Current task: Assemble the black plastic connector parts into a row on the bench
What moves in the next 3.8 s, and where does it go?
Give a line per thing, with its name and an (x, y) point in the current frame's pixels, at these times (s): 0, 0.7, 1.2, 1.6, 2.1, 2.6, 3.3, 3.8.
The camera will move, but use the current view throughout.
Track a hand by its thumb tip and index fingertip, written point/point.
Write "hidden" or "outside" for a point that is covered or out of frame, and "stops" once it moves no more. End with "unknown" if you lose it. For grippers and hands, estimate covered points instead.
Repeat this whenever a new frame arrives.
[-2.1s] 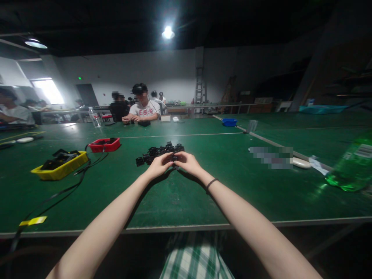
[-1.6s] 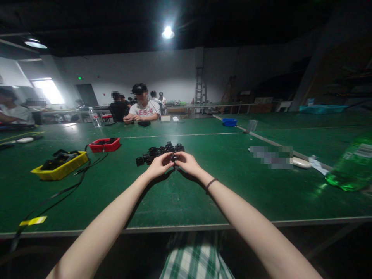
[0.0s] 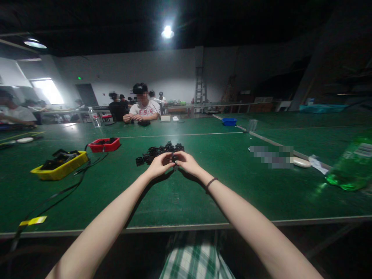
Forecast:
left hand: (174, 164)/(174, 155) (175, 163)/(173, 153) (174, 163)/(174, 154) (174, 163)/(173, 154) (175, 166)/(175, 159) (172, 166)/(175, 160) stops
right hand: (176, 163)/(171, 156) (175, 163)/(171, 156) (175, 163)/(172, 156) (175, 162)/(174, 153) (175, 163)/(173, 154) (174, 166)/(173, 156) (173, 168)/(173, 156) (174, 171)/(173, 156)

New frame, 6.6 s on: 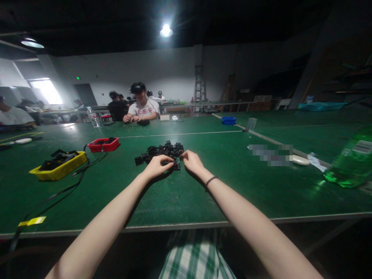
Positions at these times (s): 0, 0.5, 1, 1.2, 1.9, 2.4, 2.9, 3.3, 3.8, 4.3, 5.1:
small black plastic connector: (181, 158) (182, 157) (182, 159) (182, 159) (181, 158) (177, 157) (175, 157) stops
right hand: (186, 159)/(181, 157) (184, 160)/(181, 155) (184, 161)/(182, 157) (184, 161)/(182, 157) (184, 161)/(181, 157) (179, 159)/(178, 155) (178, 159)/(176, 155) (178, 160)/(173, 156) (178, 160)/(173, 156) (178, 161)/(172, 155) (176, 158)/(172, 154)

